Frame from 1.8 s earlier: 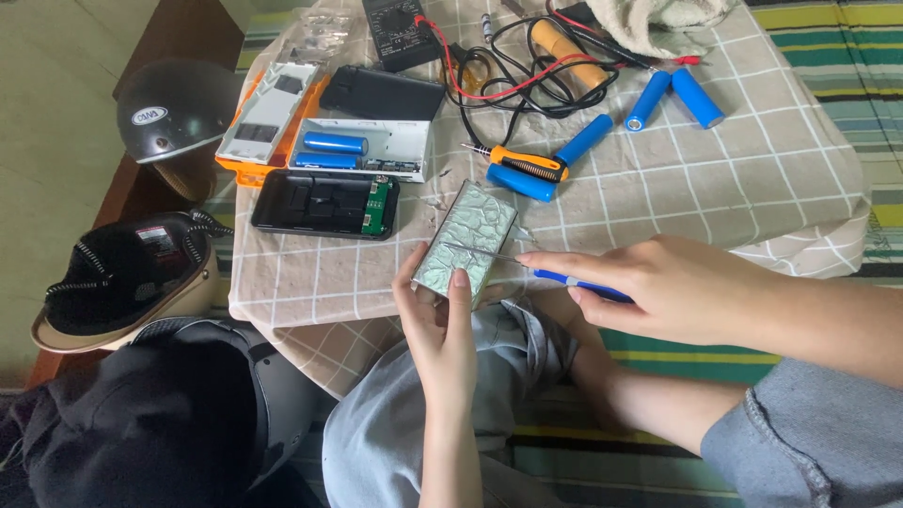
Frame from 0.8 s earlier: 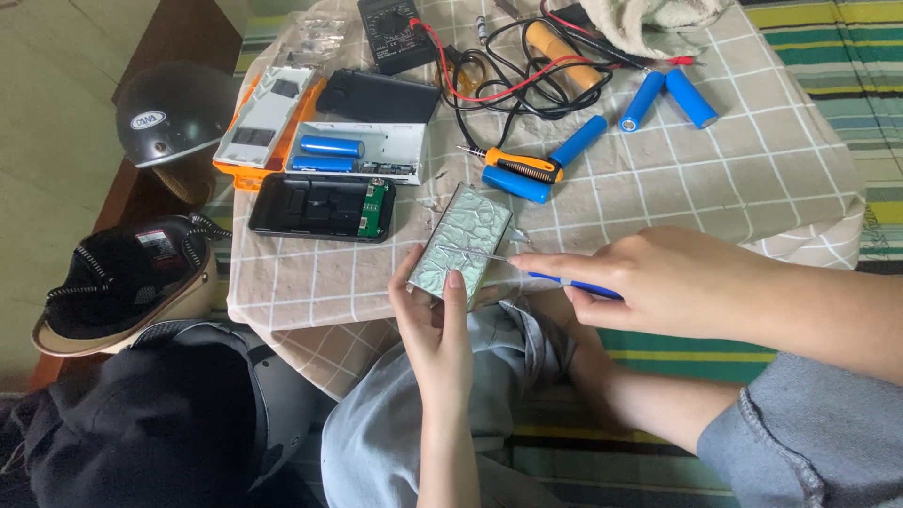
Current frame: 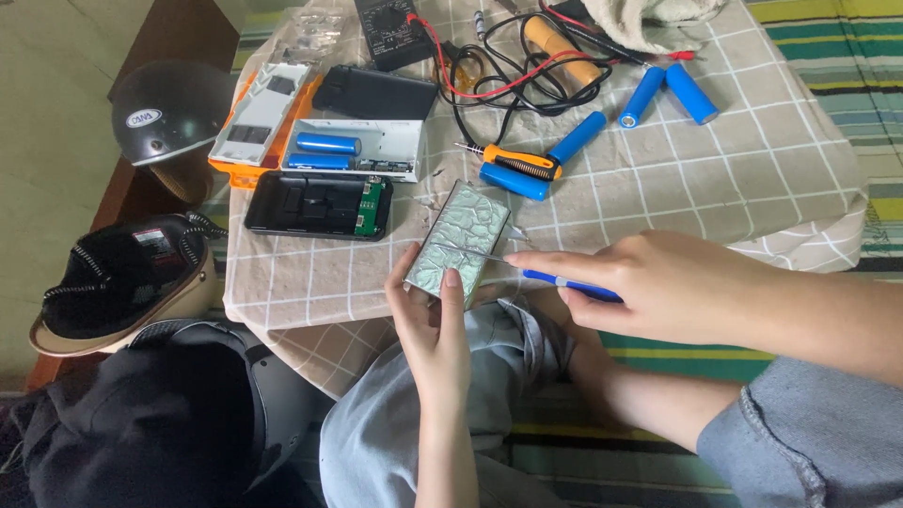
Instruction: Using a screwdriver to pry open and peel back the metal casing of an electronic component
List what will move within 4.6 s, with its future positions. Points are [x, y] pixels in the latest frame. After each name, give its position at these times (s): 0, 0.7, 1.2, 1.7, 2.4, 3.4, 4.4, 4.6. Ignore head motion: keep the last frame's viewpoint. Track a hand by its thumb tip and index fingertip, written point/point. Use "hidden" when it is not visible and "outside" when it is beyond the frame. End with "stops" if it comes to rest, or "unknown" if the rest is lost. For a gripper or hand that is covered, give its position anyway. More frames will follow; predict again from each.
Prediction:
right hand: [578, 302]/[510, 264] [587, 300]/[515, 262] [598, 301]/[522, 266] [603, 301]/[530, 272] [600, 308]/[527, 269] stops

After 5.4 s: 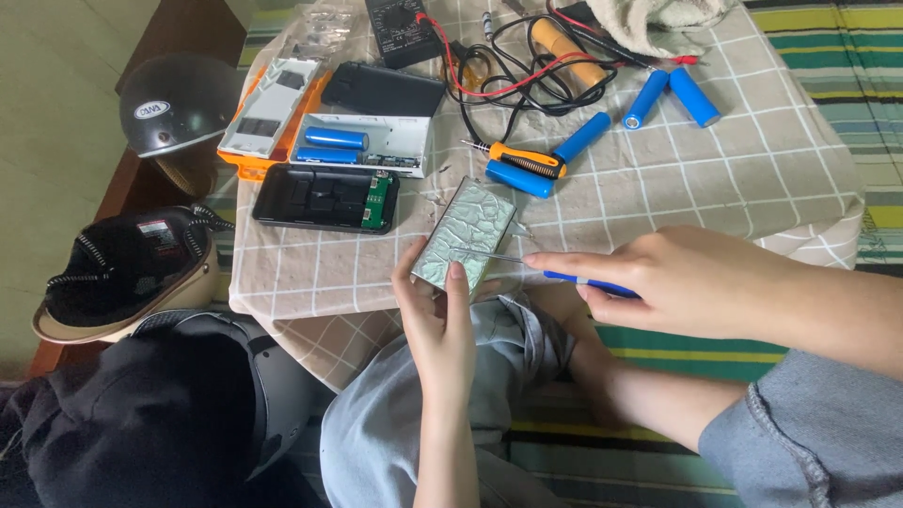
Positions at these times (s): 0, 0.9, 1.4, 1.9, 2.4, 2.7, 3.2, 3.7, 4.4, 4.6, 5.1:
blue-handled screwdriver: [562, 277] [554, 279] [552, 280] [551, 286] [548, 282] [544, 289] [543, 288] [539, 295] [484, 264] [483, 261] [547, 264]
right hand: [599, 301]/[529, 264] [583, 306]/[521, 268] [580, 307]/[520, 272] [584, 313]/[521, 274] [568, 299]/[518, 271] [575, 320]/[517, 270] [566, 316]/[509, 275] [561, 328]/[501, 279] [562, 331]/[503, 270] [578, 319]/[506, 266] [592, 297]/[504, 256]

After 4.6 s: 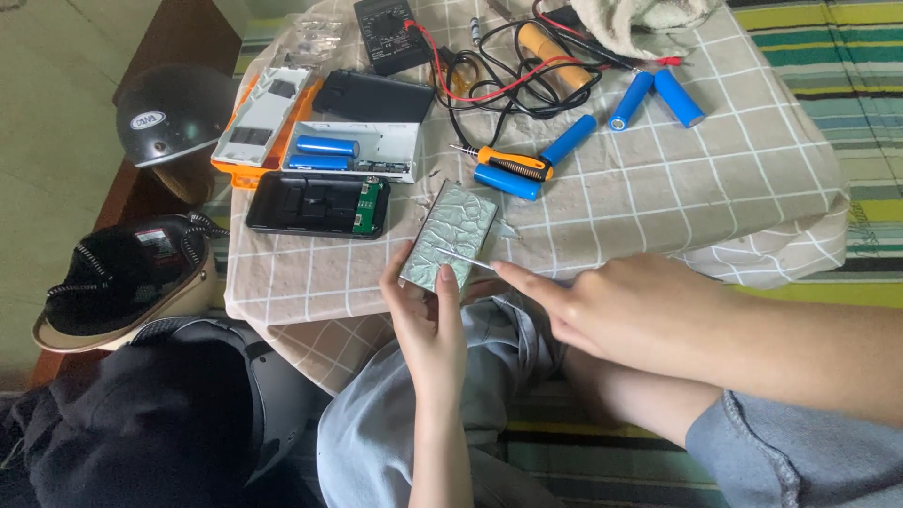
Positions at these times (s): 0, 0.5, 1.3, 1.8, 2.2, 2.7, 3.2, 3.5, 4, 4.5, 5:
blue-handled screwdriver: [474, 262] [536, 265] [492, 256] [558, 253] [560, 251] [562, 244] [571, 250] [558, 261] stops
right hand: [568, 319]/[497, 267] [582, 297]/[494, 257] [587, 298]/[513, 258] [586, 293]/[524, 259] [587, 291]/[525, 259] [587, 292]/[529, 255] [592, 281]/[536, 258] [593, 277]/[536, 251] [589, 285]/[526, 250] stops

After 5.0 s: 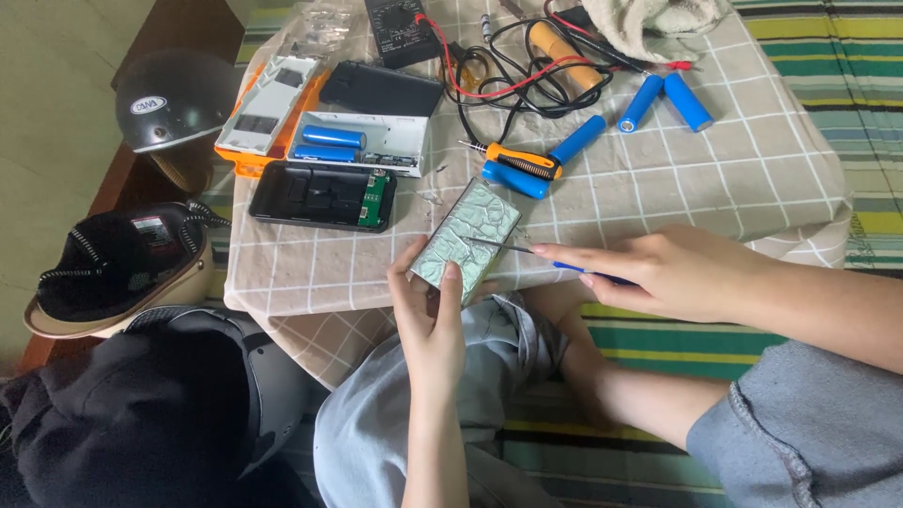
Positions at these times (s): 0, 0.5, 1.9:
blue-handled screwdriver: [569, 267] [568, 267] [624, 172]
left hand: [452, 270]/[425, 241] [450, 270]/[425, 240] [472, 278]/[372, 238]
right hand: [593, 287]/[539, 251] [593, 287]/[538, 253] [647, 195]/[645, 162]

